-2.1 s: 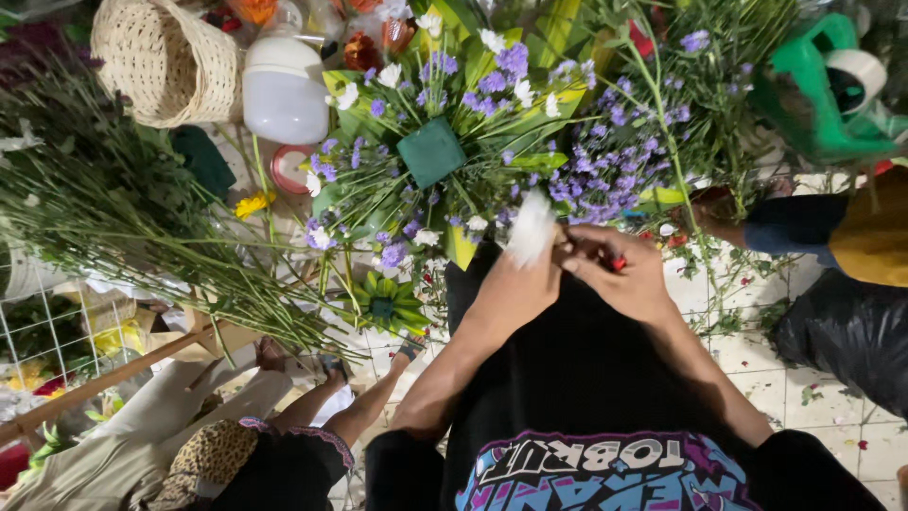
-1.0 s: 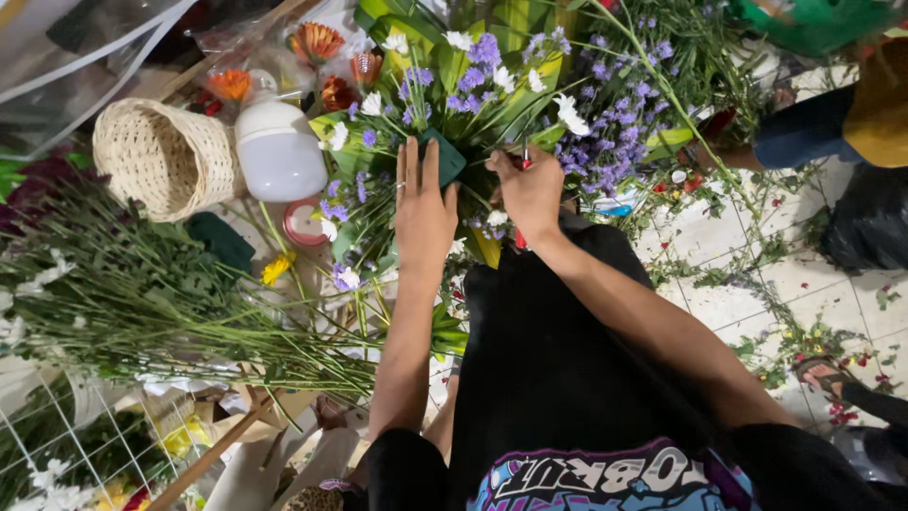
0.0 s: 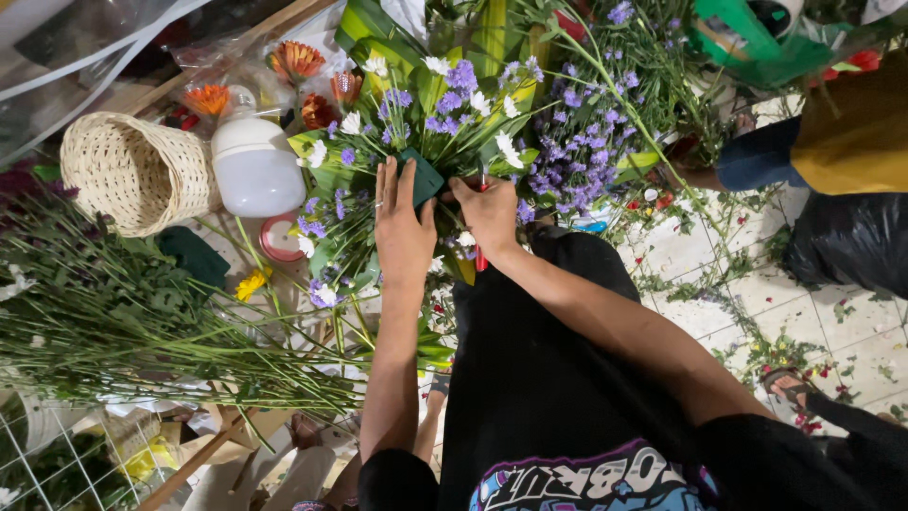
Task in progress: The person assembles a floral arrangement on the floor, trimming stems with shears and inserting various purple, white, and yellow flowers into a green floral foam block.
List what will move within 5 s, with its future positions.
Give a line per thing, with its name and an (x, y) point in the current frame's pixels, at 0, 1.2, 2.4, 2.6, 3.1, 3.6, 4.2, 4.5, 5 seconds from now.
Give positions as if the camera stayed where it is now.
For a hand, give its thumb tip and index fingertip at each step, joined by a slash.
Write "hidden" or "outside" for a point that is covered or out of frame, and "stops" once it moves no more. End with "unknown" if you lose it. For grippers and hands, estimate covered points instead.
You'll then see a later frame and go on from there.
red-handled shears: (482, 213) (684, 61) (724, 94) (696, 136) (709, 143) (669, 92) (656, 100) (679, 73) (684, 91)
white chrysanthemum stem: (508, 149) hidden (532, 166) stops
bunch of white flower buds: hidden (506, 10) outside outside outside outside outside outside outside
long green flower stalk: (636, 121) (614, 22) outside hidden hidden hidden hidden hidden hidden
left hand: (430, 201)/(412, 162) (536, 156)/(537, 136) (708, 40)/(665, 41) (668, 40)/(661, 21) (661, 34)/(660, 52) outside (683, 17)/(669, 4) outside outside
right hand: (454, 184)/(452, 189) (649, 57)/(652, 46) (678, 76)/(682, 70) (724, 59)/(686, 72) (698, 50)/(651, 88) outside/(637, 25) outside/(642, 14) outside/(673, 8) (696, 8)/(672, 13)

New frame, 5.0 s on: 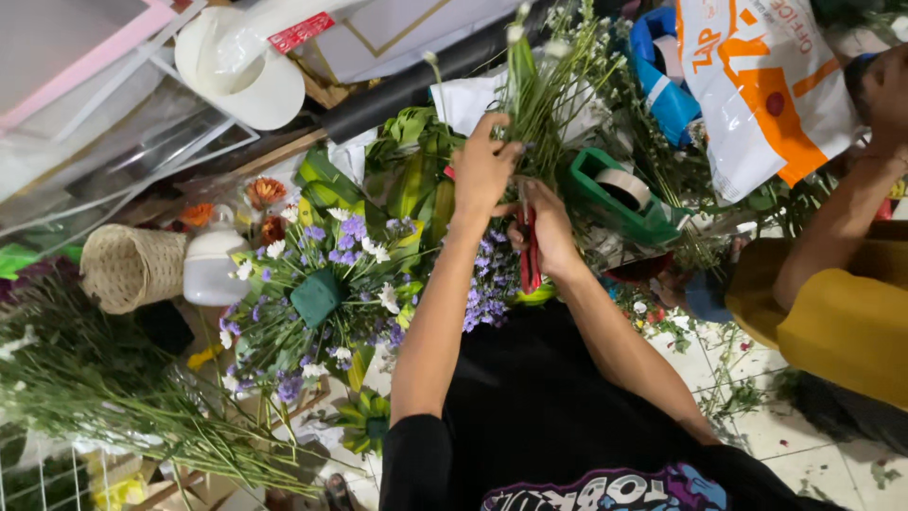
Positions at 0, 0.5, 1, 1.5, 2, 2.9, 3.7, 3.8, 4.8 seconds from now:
red-handled shears: (528, 244) (550, 266) (514, 312) (496, 336) (479, 359) (464, 382) (469, 343) (470, 338) (426, 226)
bunch of white flower buds: (508, 78) (400, 205) (343, 329) (384, 350) (383, 299) (360, 351) (185, 441) (205, 397) (416, 333)
left hand: (522, 144)/(513, 124) (486, 217)/(485, 213) (416, 293)/(411, 285) (427, 325)/(432, 329) (435, 340)/(432, 339) (415, 370)/(417, 361) (258, 407)/(274, 403) (279, 387)/(293, 377) (377, 371)/(379, 385)
right hand: (529, 183)/(515, 183) (558, 208)/(551, 208) (491, 256)/(477, 257) (469, 300)/(458, 284) (447, 348)/(442, 341) (437, 370)/(429, 368) (470, 296)/(469, 278) (453, 276)/(462, 251) (382, 355)/(380, 357)

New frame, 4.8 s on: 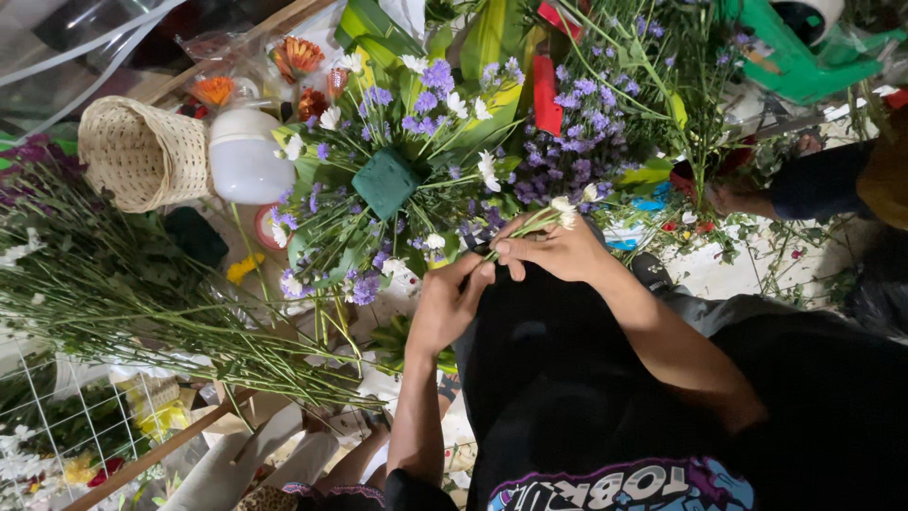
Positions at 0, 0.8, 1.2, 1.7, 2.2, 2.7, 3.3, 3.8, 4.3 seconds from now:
red-handled shears: (545, 91) (545, 91) (545, 91) (545, 91) (545, 91) (545, 91) (545, 91) (545, 91) (532, 131)
bunch of white flower buds: (542, 217) (499, 100) (566, 85) (467, 115) (468, 107) (459, 104) (457, 105) (469, 108) (469, 108)
left hand: (489, 268)/(491, 285) (394, 212)/(376, 185) (393, 211)/(377, 188) (392, 209)/(377, 186) (394, 208)/(378, 184) (393, 206)/(377, 185) (399, 208)/(380, 186) (420, 169)/(411, 151) (435, 165)/(432, 144)
right hand: (501, 247)/(498, 250) (456, 124)/(450, 138) (508, 106)/(506, 107) (433, 140)/(434, 140) (434, 137)/(431, 141) (429, 141)/(425, 144) (424, 150)/(424, 152) (500, 134)/(493, 124) (520, 118)/(528, 101)

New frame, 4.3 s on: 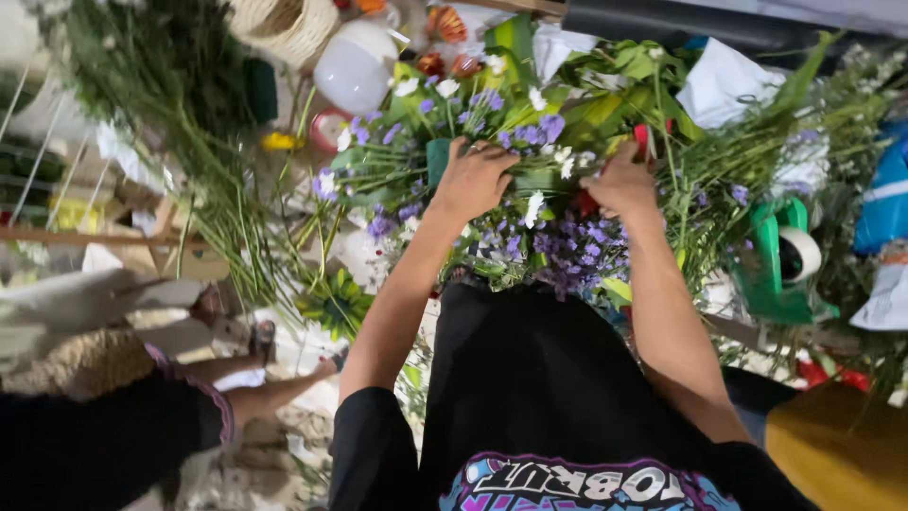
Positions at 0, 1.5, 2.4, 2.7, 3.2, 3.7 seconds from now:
red-handled shears: (589, 199) (766, 172) (670, 198) (713, 184) (694, 213) (722, 178)
long purple aster stem: hidden (703, 221) (643, 72) (618, 92) stops
purple aster sprig: hidden hidden hidden hidden (615, 246) (630, 221)
left hand: (508, 170)/(516, 155) (637, 273)/(645, 259) (693, 125)/(683, 137) (573, 226)/(582, 215) (567, 295)/(576, 289) (620, 205)/(622, 193)
right hand: (589, 183)/(600, 177) (726, 218)/(737, 176) (688, 212)/(666, 192) (712, 198)/(704, 185) (695, 219)/(676, 204) (689, 200)/(684, 184)

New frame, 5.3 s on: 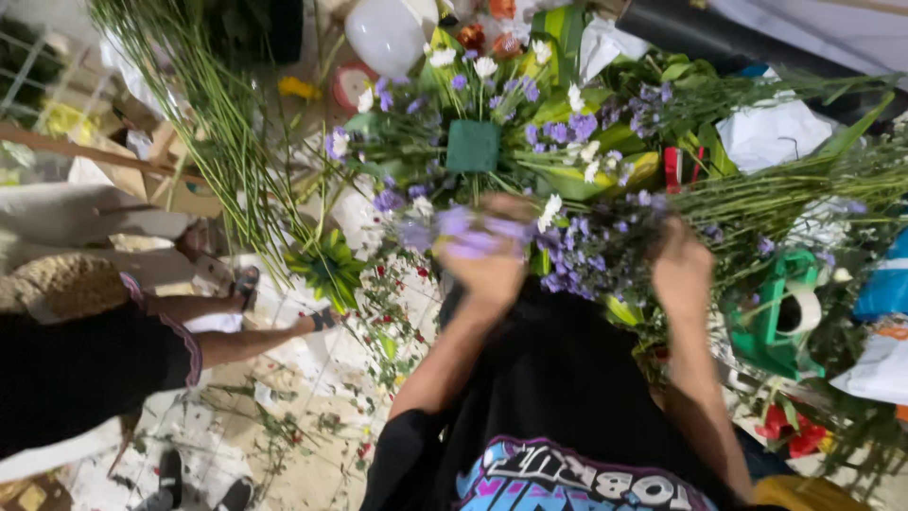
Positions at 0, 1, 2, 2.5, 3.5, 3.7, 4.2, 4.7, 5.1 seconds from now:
red-handled shears: hidden (541, 224) (500, 178) (466, 155) (711, 220) (672, 283) (666, 264) (644, 235) (676, 246)
purple aster sprig: (465, 231) (402, 164) (399, 72) (410, 84) (404, 96) stops
small purple aster sprig: hidden hidden hidden hidden (640, 201) (605, 199) (372, 134) (390, 127) (392, 125)
left hand: (476, 214)/(505, 198) (467, 186)/(466, 199) (432, 94)/(424, 111) (445, 111)/(435, 123) (680, 214)/(670, 198) (643, 210)/(633, 216) (412, 136)/(419, 142) (434, 145)/(431, 143) (622, 265)/(605, 246)
right hand: (664, 223)/(643, 247) (513, 213)/(516, 211) (475, 181)/(469, 175) (459, 163)/(467, 135) (678, 210)/(677, 197) (711, 230)/(687, 222) (679, 217)/(645, 242) (638, 235)/(636, 228) (655, 230)/(652, 220)

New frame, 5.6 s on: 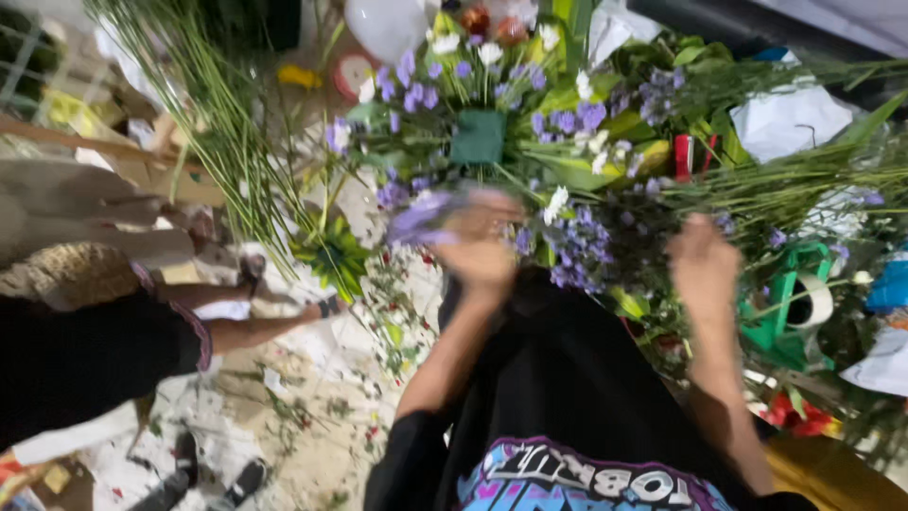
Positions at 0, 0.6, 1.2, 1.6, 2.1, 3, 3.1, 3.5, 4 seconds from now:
red-handled shears: hidden hidden (691, 244) (671, 247) (685, 259) (710, 282) (705, 237) (702, 228) (690, 234)
purple aster sprig: (423, 217) (379, 114) (382, 125) stops
purple aster sprig: hidden (587, 237) (602, 235) (578, 231) (485, 276) (399, 166) (401, 166) (401, 159) (403, 170)
left hand: (462, 206)/(484, 193) (431, 138)/(434, 138) (410, 178)/(415, 175) (607, 242)/(603, 248) (522, 244)/(528, 255) (426, 160)/(419, 167) (430, 159)/(427, 167) (433, 158)/(428, 162) (540, 269)/(530, 274)
right hand: (686, 222)/(670, 256) (669, 226)/(649, 259) (684, 231)/(672, 219) (664, 227)/(661, 221) (666, 228)/(648, 245) (714, 226)/(684, 260) (694, 235)/(679, 238) (680, 224)/(674, 213) (666, 236)/(663, 230)

